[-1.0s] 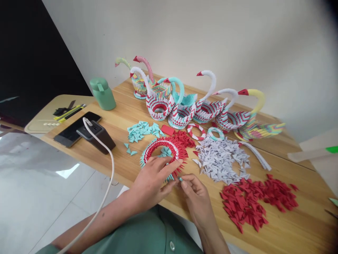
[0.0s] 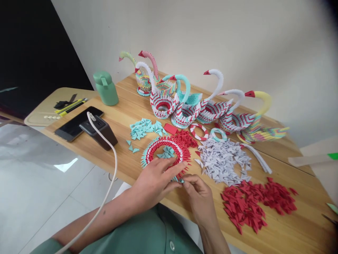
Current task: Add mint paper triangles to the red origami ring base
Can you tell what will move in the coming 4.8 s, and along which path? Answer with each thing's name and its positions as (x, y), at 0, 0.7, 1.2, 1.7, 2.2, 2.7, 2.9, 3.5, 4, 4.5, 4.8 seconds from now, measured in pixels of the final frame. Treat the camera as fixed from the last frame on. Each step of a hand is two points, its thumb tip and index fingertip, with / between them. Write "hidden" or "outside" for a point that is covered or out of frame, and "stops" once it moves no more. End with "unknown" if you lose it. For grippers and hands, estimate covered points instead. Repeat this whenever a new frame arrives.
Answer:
red, white and mint origami ring base: (165, 159) (166, 155) (167, 155) (154, 151) (159, 153) (166, 157) stops
left hand: (181, 181)/(184, 164) (179, 177)/(183, 165) (177, 177)/(183, 165) (162, 169)/(169, 157) (168, 170)/(176, 158) (176, 178)/(184, 164) (177, 180)/(184, 164) (177, 179)/(184, 163) (175, 178)/(182, 162) (173, 175)/(181, 160) (174, 175)/(182, 161)
right hand: (183, 180)/(182, 182) (180, 177)/(177, 174) (176, 174)/(175, 181) (182, 160)/(178, 158) (183, 168)/(184, 172) (194, 179)/(191, 180) (195, 180)/(192, 182) (194, 179)/(190, 179) (190, 180)/(188, 179) stops

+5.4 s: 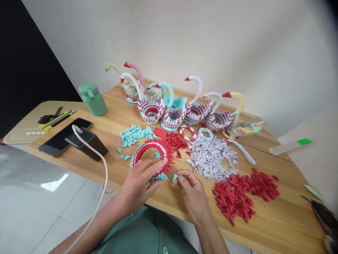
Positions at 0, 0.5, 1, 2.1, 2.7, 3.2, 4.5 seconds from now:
left hand: (161, 176)/(167, 161) (165, 178)/(170, 162) (169, 181)/(174, 165) (169, 180)/(174, 168) (168, 181)/(174, 168) (167, 182)/(174, 165) (167, 175)/(172, 163)
right hand: (179, 174)/(177, 174) (178, 179)/(178, 177) (181, 177)/(178, 177) (175, 180)/(173, 183) (176, 181)/(174, 184) (175, 182)/(173, 185) (170, 172)/(172, 181)

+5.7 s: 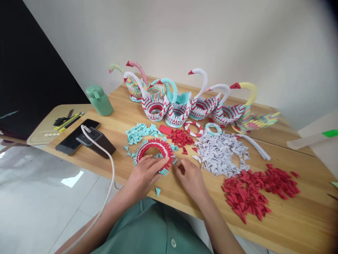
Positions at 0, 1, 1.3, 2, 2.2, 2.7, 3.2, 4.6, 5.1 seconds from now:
red, white and mint origami ring base: (153, 157) (153, 159) (153, 157) (158, 156) (158, 156) (158, 156) (157, 156) (171, 157) (175, 158)
mint paper triangle: (158, 191) (199, 169) (198, 169) (196, 172) (195, 172) (188, 172) (196, 180) (197, 179) (198, 183)
left hand: (160, 170)/(169, 159) (165, 165)/(168, 160) (166, 170)/(170, 158) (171, 172)/(176, 160) (172, 172)/(177, 160) (170, 172)/(176, 160) (169, 172)/(173, 160) (186, 176)/(191, 163) (191, 180)/(193, 168)
right hand: (178, 167)/(177, 170) (195, 169)/(194, 170) (195, 170)/(193, 172) (195, 174)/(194, 173) (196, 174)/(193, 173) (191, 173)/(192, 173) (198, 183)/(195, 184) (198, 180)/(196, 179) (195, 182)/(199, 182)

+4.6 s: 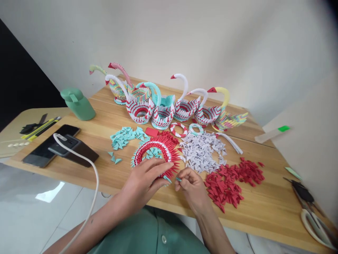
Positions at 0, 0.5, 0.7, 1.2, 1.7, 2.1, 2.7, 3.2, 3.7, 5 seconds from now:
red, white and mint origami ring base: (155, 159) (158, 160) (157, 160) (152, 165) (153, 170) (153, 168) (152, 155) (148, 159) (140, 157) (150, 166)
mint paper triangle: (178, 179) (178, 182) (176, 182) (173, 184) (173, 187) (173, 185) (167, 174) hidden hidden hidden
mint paper triangle: (164, 175) (164, 175) (164, 175) (164, 175) (164, 175) (164, 175) (164, 175) (164, 175) (164, 175) (188, 173)
left hand: (168, 177)/(173, 164) (173, 181)/(175, 168) (171, 181)/(174, 169) (169, 184)/(171, 170) (170, 186)/(171, 172) (170, 183)/(171, 169) (166, 175)/(169, 166) (163, 175)/(166, 167) (147, 171)/(155, 166) (160, 178)/(167, 165)
right hand: (180, 179)/(180, 179) (178, 182)/(182, 180) (177, 181)/(181, 180) (172, 183)/(178, 181) (170, 187)/(178, 184) (170, 185)/(179, 182) (171, 173)/(173, 172) (164, 172)/(163, 177) (176, 168)/(171, 167) (188, 174)/(185, 168)

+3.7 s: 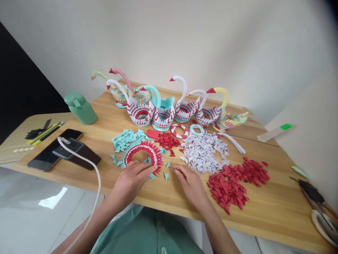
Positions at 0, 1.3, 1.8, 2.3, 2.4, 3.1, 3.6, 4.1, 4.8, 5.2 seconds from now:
red, white and mint origami ring base: (142, 159) (151, 168) (150, 168) (150, 165) (151, 165) (157, 168) (154, 169) (152, 169) (150, 170) (150, 170)
mint paper triangle: (166, 176) (189, 173) (185, 169) (181, 174) (180, 175) (179, 180) (178, 182) (177, 185) stops
left hand: (149, 173)/(156, 168) (162, 179)/(168, 166) (160, 180)/(166, 166) (162, 181)/(167, 166) (163, 181)/(167, 166) (171, 186)/(175, 169) (171, 185)/(171, 171) (170, 186)/(167, 182) (171, 188)/(169, 186) (169, 187)/(168, 184)
right hand: (178, 170)/(172, 168) (189, 175)/(186, 169) (186, 172)/(185, 169) (184, 176)/(183, 172) (182, 177)/(182, 174) (174, 182)/(174, 182) (177, 183)/(179, 182) (177, 187)/(180, 188) stops

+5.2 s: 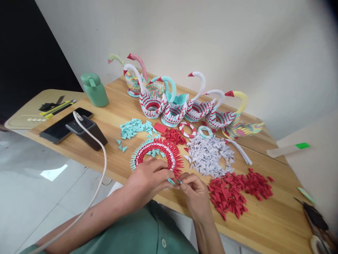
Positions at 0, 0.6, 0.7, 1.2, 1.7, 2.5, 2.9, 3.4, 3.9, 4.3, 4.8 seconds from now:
red, white and mint origami ring base: (156, 160) (157, 161) (158, 162) (156, 161) (154, 153) (157, 152) (161, 158) (148, 151) (150, 153) (156, 156) (157, 158)
mint paper triangle: (179, 182) (180, 180) (179, 182) (177, 179) (172, 170) hidden hidden hidden hidden hidden hidden
mint paper triangle: hidden hidden hidden hidden hidden hidden hidden (169, 169) (171, 171) (179, 174) (178, 179)
left hand: (175, 180)/(173, 178) (175, 180)/(173, 179) (176, 182)/(174, 179) (176, 179)/(174, 176) (172, 171)/(168, 167) (164, 171)/(164, 170) (165, 175)/(166, 171) (157, 166)/(157, 161) (162, 171)/(165, 165) (166, 173)/(170, 166) (170, 177)/(172, 171)
right hand: (180, 182)/(183, 185) (179, 179)/(180, 181) (179, 181)/(180, 182) (176, 180)/(179, 183) (177, 171)/(176, 170) (170, 170)/(165, 169) (171, 165)/(169, 163) (173, 170)/(170, 169) (174, 172)/(172, 174) (181, 174)/(177, 172) (180, 178)/(178, 178)

